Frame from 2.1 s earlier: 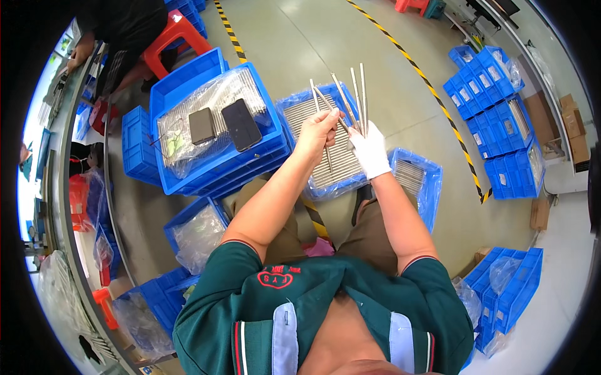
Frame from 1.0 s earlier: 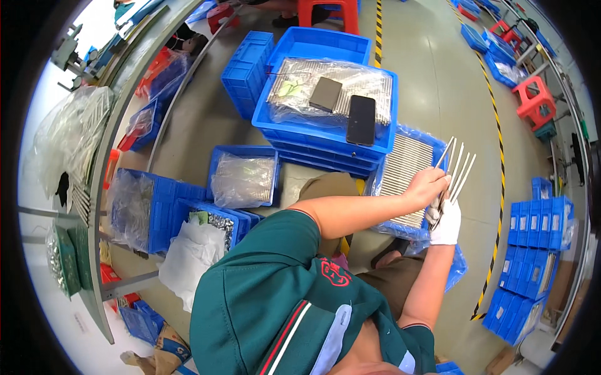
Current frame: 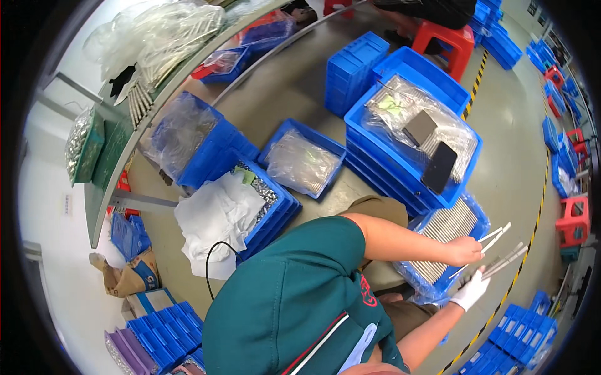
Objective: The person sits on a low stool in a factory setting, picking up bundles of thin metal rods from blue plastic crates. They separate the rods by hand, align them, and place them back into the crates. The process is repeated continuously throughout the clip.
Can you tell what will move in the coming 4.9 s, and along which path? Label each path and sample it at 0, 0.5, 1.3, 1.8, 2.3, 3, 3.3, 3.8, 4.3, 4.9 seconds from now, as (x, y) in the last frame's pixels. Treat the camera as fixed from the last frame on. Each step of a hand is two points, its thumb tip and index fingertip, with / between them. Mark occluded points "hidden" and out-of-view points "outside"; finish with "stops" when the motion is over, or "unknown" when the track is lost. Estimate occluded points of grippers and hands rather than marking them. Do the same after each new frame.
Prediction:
bundle of thin metal rods: (490, 257) (502, 289) (484, 244) (481, 236) (480, 235) (483, 246) (482, 251) (470, 270) (469, 268) (471, 233)
left hand: (480, 255)/(470, 256) (461, 285)/(450, 285) (476, 255)/(465, 257) (490, 211)/(486, 221) (492, 210)/(488, 222) (488, 247)/(483, 252) (478, 257)/(476, 263) (467, 278)/(457, 278) (477, 269)/(468, 276) (486, 236)/(478, 243)
right hand: (484, 267)/(483, 265) (512, 282)/(504, 280) (480, 256)/(473, 255) (469, 264)/(466, 263) (467, 266)/(466, 264) (469, 266)/(472, 263) (474, 260)/(473, 258) (484, 261)/(478, 263) (488, 267)/(479, 269) (479, 266)/(474, 265)

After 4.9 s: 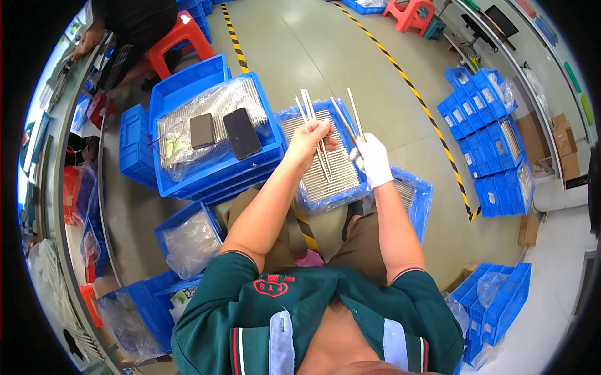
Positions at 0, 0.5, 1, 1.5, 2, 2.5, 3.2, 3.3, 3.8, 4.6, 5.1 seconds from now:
bundle of thin metal rods: (317, 134) (318, 130) (329, 137) (336, 140) (354, 165) (349, 159) (302, 128) (302, 128) (323, 137) (335, 142) (349, 162)
left hand: (326, 121)/(330, 131) (319, 112)/(327, 120) (339, 130)/(343, 137) (348, 139)/(351, 145) (365, 163)/(363, 175) (354, 149)/(358, 160) (301, 103)/(311, 109) (298, 101)/(309, 108) (328, 118)/(336, 123) (347, 136)/(349, 145) (364, 158)/(361, 168)
right hand: (357, 139)/(354, 143) (349, 151)/(347, 148) (351, 148)/(354, 139) (358, 136)/(356, 137) (376, 123)/(373, 130) (363, 128)/(361, 138) (357, 149)/(348, 139) (353, 154)/(342, 146) (349, 149)/(343, 152) (354, 139)/(349, 152) (370, 126)/(363, 136)

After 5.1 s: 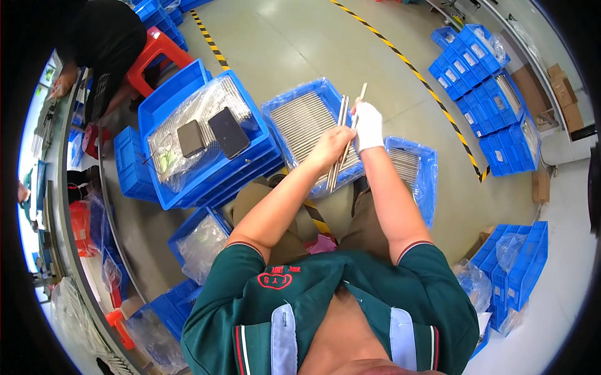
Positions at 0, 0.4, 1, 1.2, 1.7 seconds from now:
bundle of thin metal rods: (341, 141) (335, 137) (321, 117) (339, 120) (348, 126)
left hand: (354, 133)/(353, 144) (340, 123)/(343, 135) (328, 106)/(335, 119) (344, 116)/(351, 127) (353, 153)/(349, 154)
right hand: (357, 100)/(352, 111) (356, 102)/(354, 115) (337, 126)/(322, 140) (344, 139)/(344, 148) (360, 139)/(365, 134)

